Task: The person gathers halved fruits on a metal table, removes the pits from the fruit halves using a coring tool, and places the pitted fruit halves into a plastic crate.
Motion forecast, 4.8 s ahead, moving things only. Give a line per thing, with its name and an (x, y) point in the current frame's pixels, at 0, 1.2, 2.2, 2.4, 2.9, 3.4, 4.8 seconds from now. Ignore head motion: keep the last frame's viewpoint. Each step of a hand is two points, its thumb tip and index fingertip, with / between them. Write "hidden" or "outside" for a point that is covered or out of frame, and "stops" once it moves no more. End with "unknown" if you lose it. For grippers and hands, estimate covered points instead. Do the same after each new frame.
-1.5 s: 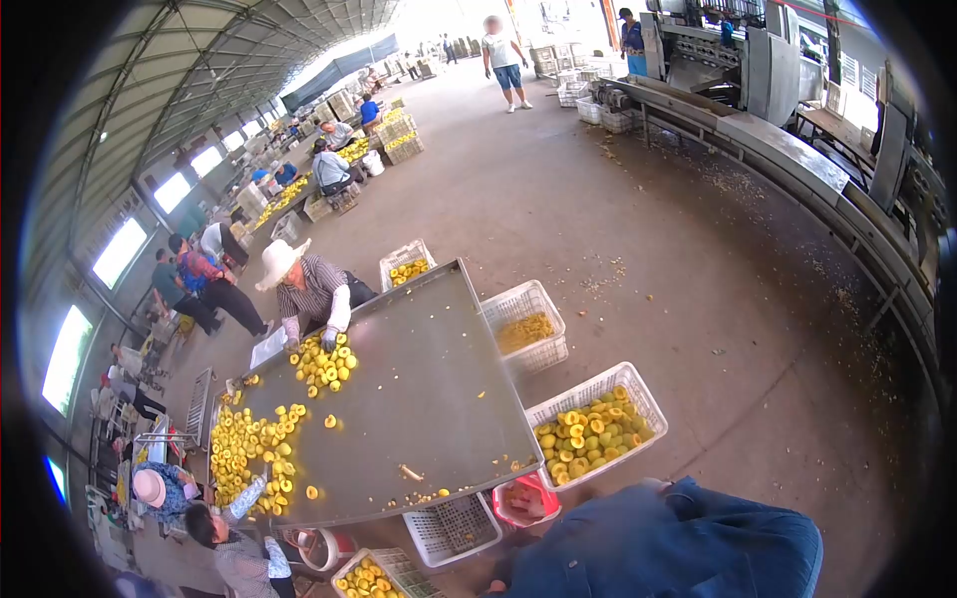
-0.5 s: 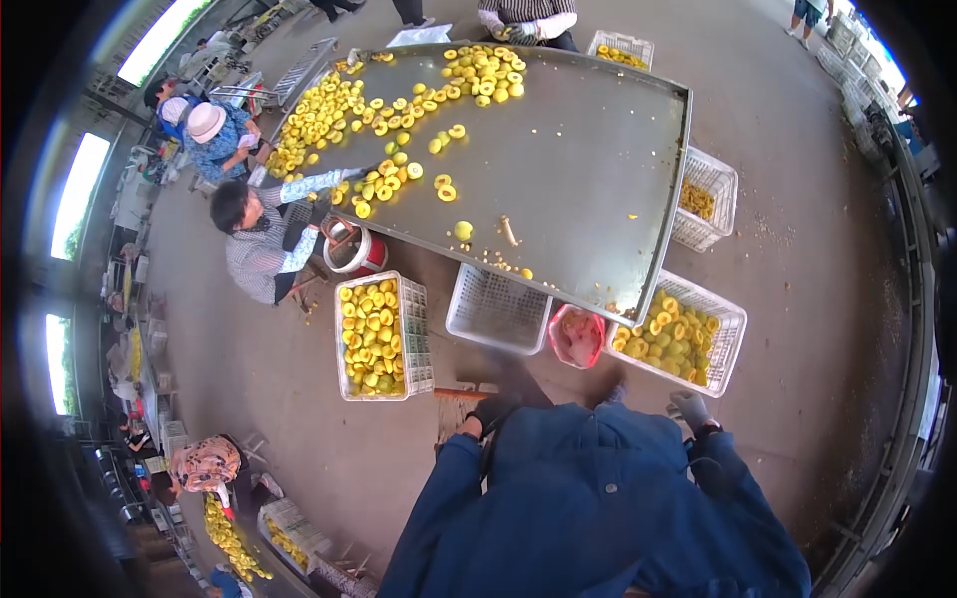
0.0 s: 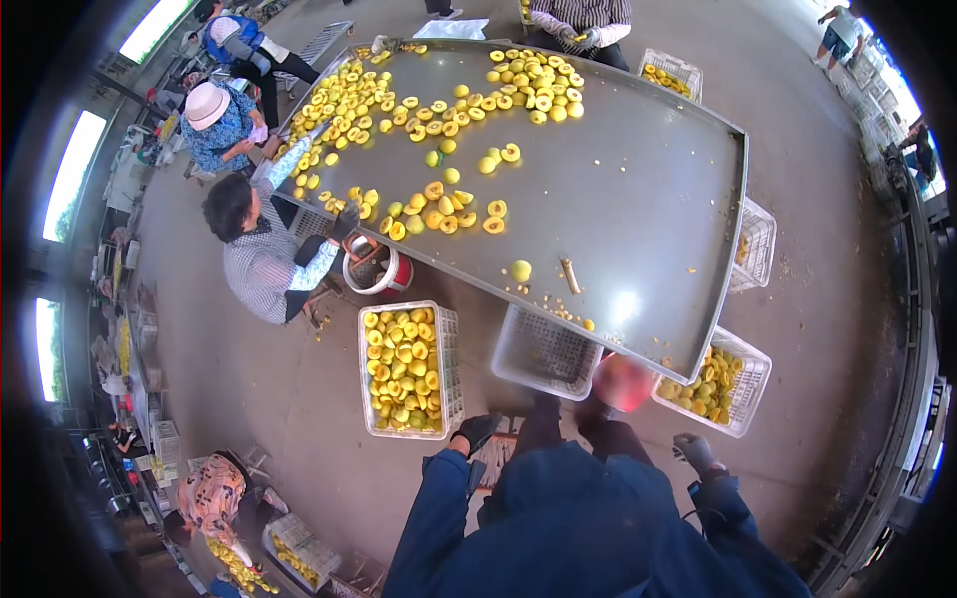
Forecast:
bunch of peach halves: (441, 212) (434, 204) (528, 265) (532, 261) (545, 264) stops
left hand: (496, 423)/(498, 416) (404, 216)/(390, 205) (493, 235)/(485, 217) (473, 213)/(470, 199) (457, 181)/(452, 168) (464, 187)/(461, 177) (458, 182)/(452, 171)
right hand: (676, 441)/(673, 441) (462, 189)/(462, 179) (497, 223)/(493, 207) (513, 197)/(514, 186) (467, 171)/(469, 154) (462, 154)/(459, 136) (468, 172)/(464, 164)

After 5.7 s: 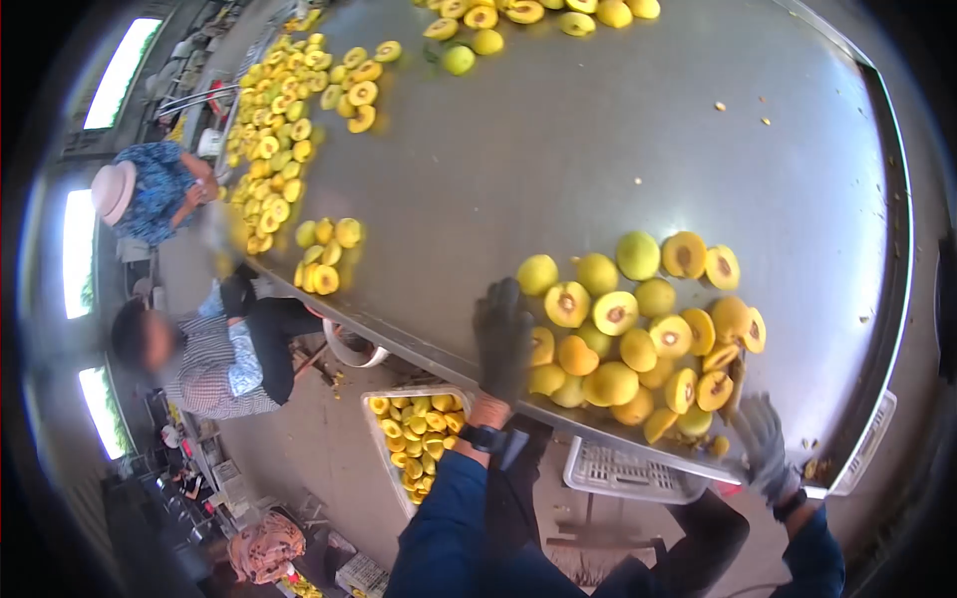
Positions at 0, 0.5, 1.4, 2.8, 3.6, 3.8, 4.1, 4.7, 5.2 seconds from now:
wooden-handled coring tool: hidden (735, 395) (735, 395) (735, 395) (735, 395) (741, 387) (754, 400) (776, 423) (777, 421)
yellow peach half: (612, 383) (612, 383) (612, 383) (612, 383) (612, 383) (612, 383) (612, 383) (612, 383) (644, 397)
left hand: (531, 313)/(512, 279) (577, 318)/(551, 287) (573, 378)/(553, 347) (571, 318)/(571, 309) (575, 391)/(549, 361) (583, 396)/(549, 356) (583, 396)/(550, 357) (628, 396)/(596, 362) (665, 402)/(638, 376)
right hand: (727, 454)/(742, 408) (720, 487)/(724, 457) (647, 540)/(641, 529) (597, 526)/(587, 523) (725, 470)/(730, 454) (735, 411)/(747, 399) (726, 398)/(738, 393) (763, 444)/(772, 432) (760, 444)/(772, 427)

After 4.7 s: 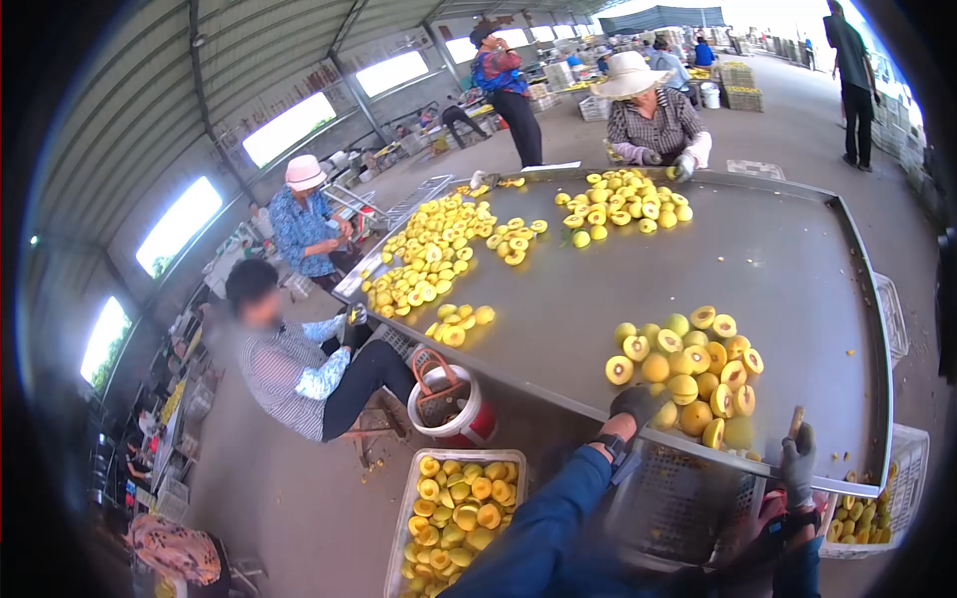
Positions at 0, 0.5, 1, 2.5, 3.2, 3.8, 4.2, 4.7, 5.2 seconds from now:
wooden-handled coring tool: (796, 425) (796, 422) (795, 421) (726, 465) (728, 487) (717, 519) (720, 483) (718, 455) (701, 469)
yellow peach half: (680, 389) (683, 399) hidden (611, 427) hidden hidden hidden hidden hidden
orange-yellow peach half: (655, 366) (655, 366) (655, 366) (655, 366) (655, 366) (658, 364) (679, 443) (716, 489) (697, 499)
left hand: (671, 394)/(647, 393) (697, 397)/(677, 392) (704, 402)/(687, 391) (601, 423)/(619, 406) (588, 393)/(575, 372) (669, 370)/(656, 351) (684, 447)/(678, 421) (487, 476)/(483, 460) (452, 499)/(452, 492)
right hand: (791, 441)/(795, 429) (788, 443)/(792, 425) (789, 442)/(792, 424) (726, 477)/(721, 477) (725, 498)/(724, 488) (714, 523)/(708, 521) (711, 485)/(710, 474) (732, 473)/(708, 471) (689, 498)/(708, 478)

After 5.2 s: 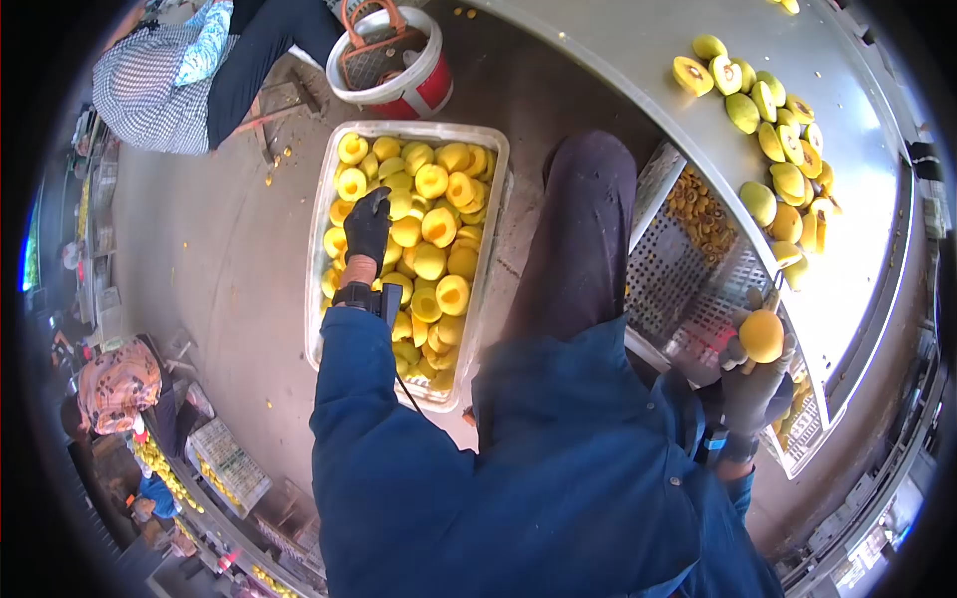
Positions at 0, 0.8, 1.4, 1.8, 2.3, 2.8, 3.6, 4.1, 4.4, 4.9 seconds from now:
wooden-handled coring tool: (772, 296) (765, 307) (774, 308) (782, 309) (826, 345) (811, 349) (788, 354) (783, 349) (785, 353) (778, 354)
orange-yellow peach half: (761, 335) (752, 343) (756, 344) (778, 345) (831, 397) (823, 421) (801, 372) (771, 360) (814, 395) (788, 352)
left hand: (388, 204)/(388, 191) (441, 199)/(426, 181) (481, 178)/(463, 166) (491, 148)/(480, 135) (749, 218)/(747, 165) (790, 405)/(816, 378) (778, 336)/(790, 307) (753, 335)/(763, 301) (796, 368)/(812, 326) (761, 263)/(781, 295)
right hand: (766, 338)/(774, 313) (761, 346)/(750, 330) (781, 346)/(757, 319) (787, 345)/(766, 311) (822, 371)/(800, 345) (819, 395)/(805, 360) (773, 361)/(776, 342) (772, 359)/(768, 343) (775, 358)/(765, 340) (766, 367)/(775, 346)

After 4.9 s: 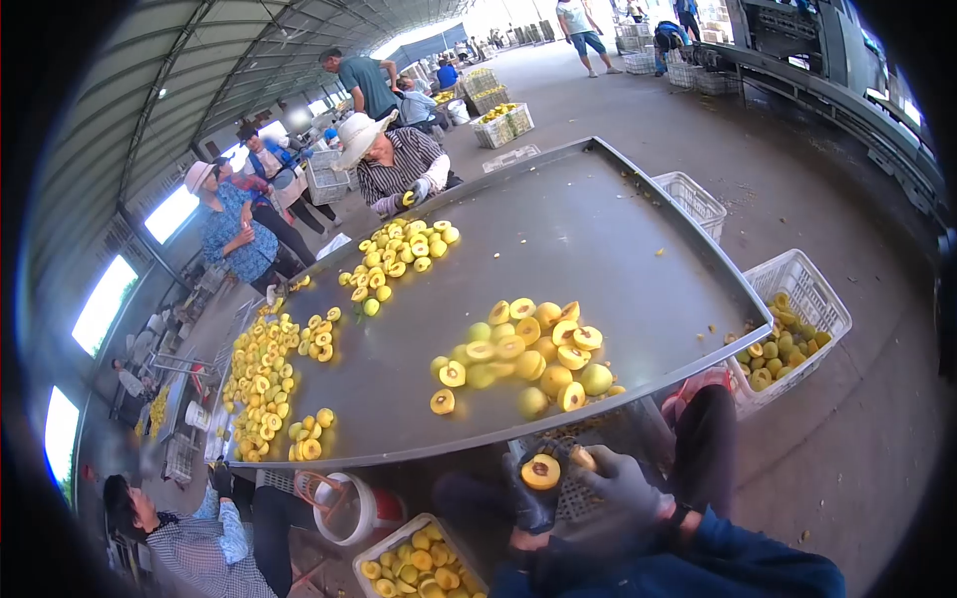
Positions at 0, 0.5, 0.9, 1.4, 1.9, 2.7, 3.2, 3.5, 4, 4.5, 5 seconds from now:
wooden-handled coring tool: (582, 457) (592, 440) (566, 469) (557, 477) (551, 482) (564, 497) (561, 483) (607, 477) (615, 484) (616, 487) (612, 491)
orange-yellow peach half: (540, 472) (567, 457) (529, 468) (533, 472) (529, 475) (540, 475) (525, 456) (493, 467) outside outside hidden
left hand: (508, 456)/(545, 441) (562, 451)/(553, 421) (490, 462)/(529, 438) (529, 459)/(530, 439) (537, 474)/(522, 459) (546, 491)/(532, 470) (545, 483)/(531, 464) (455, 462)/(484, 435) outside outside outside
right hand: (577, 475)/(580, 455) (582, 457)/(582, 443) (569, 486)/(569, 463) (561, 494)/(560, 485) (559, 503)/(567, 489) (566, 514)/(568, 521) (566, 496)/(568, 485) (612, 483)/(620, 478) (611, 490)/(624, 486) (614, 497)/(623, 489) (612, 499)/(622, 491)

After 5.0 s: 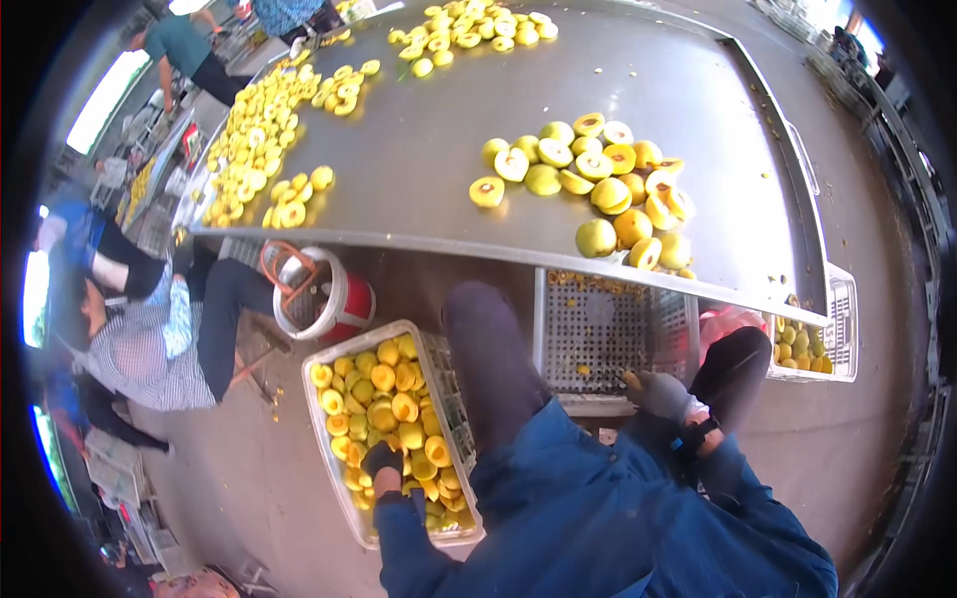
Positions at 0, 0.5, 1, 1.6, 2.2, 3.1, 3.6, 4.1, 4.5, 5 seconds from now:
wooden-handled coring tool: (631, 381) (641, 380) (679, 313) (668, 343) (640, 346) (641, 340) (651, 329) (694, 328) (710, 334) (672, 347)
yellow peach half with red pit: (486, 191) (491, 198) (615, 310) (624, 312) (619, 322) (631, 314) (651, 310) (671, 334) (645, 306) (640, 320)
left hand: (396, 444)/(381, 444) (503, 198)/(479, 176) (619, 332)/(635, 281) (632, 314)/(627, 278) (603, 311)/(620, 298) (642, 266)/(645, 286) (661, 294)/(670, 272) (698, 280)/(700, 266) (636, 271)/(664, 251) (622, 323)/(648, 305)
right hand: (630, 390)/(638, 385) (639, 389)/(641, 381) (668, 327)/(654, 323) (655, 357)/(658, 343) (647, 366)/(645, 348) (636, 360)/(635, 346) (644, 352)/(644, 340) (677, 345)/(684, 310) (693, 350)/(704, 327) (667, 365)/(672, 341)

